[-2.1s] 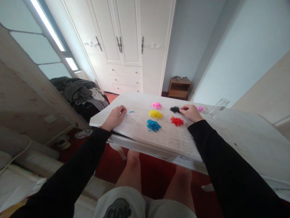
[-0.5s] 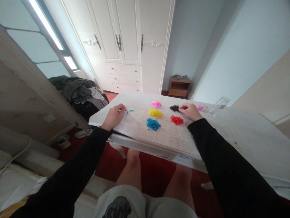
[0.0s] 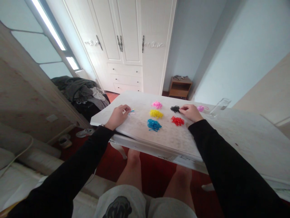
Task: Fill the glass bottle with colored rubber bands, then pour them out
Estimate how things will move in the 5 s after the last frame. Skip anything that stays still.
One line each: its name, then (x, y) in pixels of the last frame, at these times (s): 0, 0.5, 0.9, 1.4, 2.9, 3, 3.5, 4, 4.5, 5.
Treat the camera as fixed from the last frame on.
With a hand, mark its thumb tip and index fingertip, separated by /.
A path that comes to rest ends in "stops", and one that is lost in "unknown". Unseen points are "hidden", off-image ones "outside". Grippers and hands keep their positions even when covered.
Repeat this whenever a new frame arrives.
pink rubber band: (130, 112) (134, 113) (151, 103) hidden hidden hidden hidden hidden hidden hidden
blue rubber band: (133, 111) (133, 111) (133, 111) (133, 111) (130, 113) (134, 113) (154, 121) hidden hidden hidden
yellow rubber band: hidden hidden hidden (128, 113) (128, 113) (128, 113) (128, 113) (126, 112) (133, 110) (139, 111)
left hand: (130, 111)/(130, 112) (133, 113)/(133, 114) (149, 103)/(148, 101) (137, 99)/(136, 99) (126, 114)/(128, 116) (131, 113)/(132, 115) (153, 120)/(153, 122) (126, 110)/(123, 109) (132, 109)/(132, 107) (138, 110)/(140, 108)

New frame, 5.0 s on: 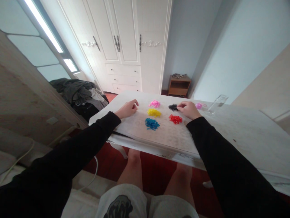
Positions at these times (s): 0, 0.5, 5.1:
yellow rubber band: (137, 110) (153, 109) hidden
left hand: (136, 109)/(138, 107) (152, 110)/(153, 107) (156, 93)/(155, 94)
right hand: (178, 107)/(177, 109) (178, 108)/(178, 109) (217, 90)/(227, 82)

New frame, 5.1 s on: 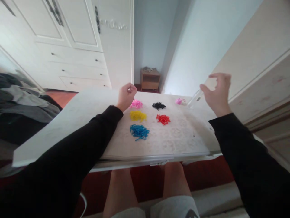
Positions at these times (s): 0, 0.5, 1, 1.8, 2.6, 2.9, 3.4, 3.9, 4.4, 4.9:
clear glass bottle: (196, 99) (186, 86) (149, 93) (148, 96) (149, 97) (149, 97) (151, 101) stops
bunch of red rubber bands: hidden hidden hidden (162, 118) (162, 112) (162, 109) (164, 103) (164, 105) (162, 103) (161, 103)
left hand: (136, 91)/(135, 92) (141, 92)/(141, 91) (149, 98)/(149, 90) (149, 101)/(148, 94) (149, 102)/(148, 95) (149, 103)/(149, 96) (150, 106)/(151, 99) stops
right hand: (198, 86)/(205, 79) (182, 86)/(187, 76) (156, 98)/(162, 88) (162, 122)/(157, 120) (162, 114)/(161, 113) (160, 111)/(162, 110) (162, 103)/(167, 101) (160, 103)/(163, 103) (162, 102)/(161, 101) (161, 105)/(160, 103)

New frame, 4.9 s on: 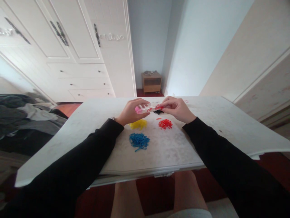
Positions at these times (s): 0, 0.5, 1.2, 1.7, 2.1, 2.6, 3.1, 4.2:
clear glass bottle: (150, 108) (149, 108) (147, 100) (143, 100) (144, 101) (150, 106) (151, 107) (145, 101)
bunch of red rubber bands: (159, 108) (157, 108) (153, 99) (143, 111) (139, 105) hidden hidden hidden
red rubber band: (159, 119) (159, 119) (159, 119) (159, 119) (159, 119) (161, 103) (160, 105) hidden
left hand: (150, 113)/(150, 105) (151, 114)/(150, 106) (149, 106)/(147, 101) (146, 104)/(145, 98) (148, 107)/(144, 99) (150, 112)/(149, 104) (151, 113)/(150, 105) (148, 107)/(145, 102)
right hand: (159, 110)/(158, 108) (159, 108)/(161, 107) (164, 102)/(164, 99) (160, 118)/(160, 119) (163, 119)/(161, 120) (162, 103)/(164, 104) (161, 105)/(163, 103) (165, 120)/(164, 120)

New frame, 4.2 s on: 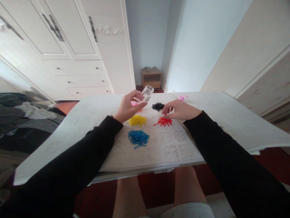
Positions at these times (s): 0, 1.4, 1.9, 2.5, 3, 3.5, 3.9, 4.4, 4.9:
clear glass bottle: (144, 97) (151, 107) (150, 107) (150, 107) (151, 106) (145, 98) (144, 100) (146, 103) (150, 106)
bunch of red rubber bands: (164, 121) (165, 106) (163, 106) (159, 106) (157, 105) (147, 110) (140, 113) (145, 115) (142, 115)
left hand: (147, 103)/(144, 98) (149, 111)/(149, 104) (151, 113)/(151, 105) (151, 113)/(151, 105) (152, 112)/(150, 104) (149, 105)/(146, 97) (148, 103)/(143, 101) (150, 108)/(145, 103) (152, 112)/(151, 107)
right hand: (165, 117)/(163, 116) (166, 107)/(168, 107) (163, 107)/(164, 107) (159, 106)/(162, 107) (162, 103)/(161, 102) (166, 98)/(166, 97) (165, 100)/(165, 99) (164, 101)/(163, 97) (158, 109)/(155, 101)

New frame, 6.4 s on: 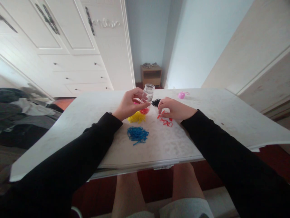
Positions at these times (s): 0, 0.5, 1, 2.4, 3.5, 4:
clear glass bottle: (147, 99) (147, 99) (148, 99) (149, 100) (152, 103) (152, 101)
bunch of red rubber bands: (144, 111) (144, 111) (145, 111) (144, 112) (140, 106) (140, 106)
bunch of red rubber bands: (162, 117) (164, 117) (167, 115) (164, 112) (161, 99) (160, 98)
left hand: (150, 105)/(145, 98) (150, 105)/(145, 99) (151, 106)/(146, 99) (151, 106)/(147, 100) (153, 110)/(151, 102) (153, 110)/(151, 102)
right hand: (161, 116)/(160, 116) (163, 115)/(164, 117) (163, 121)/(165, 122) (164, 113)/(166, 112) (162, 99)/(162, 101) (163, 94)/(165, 92)

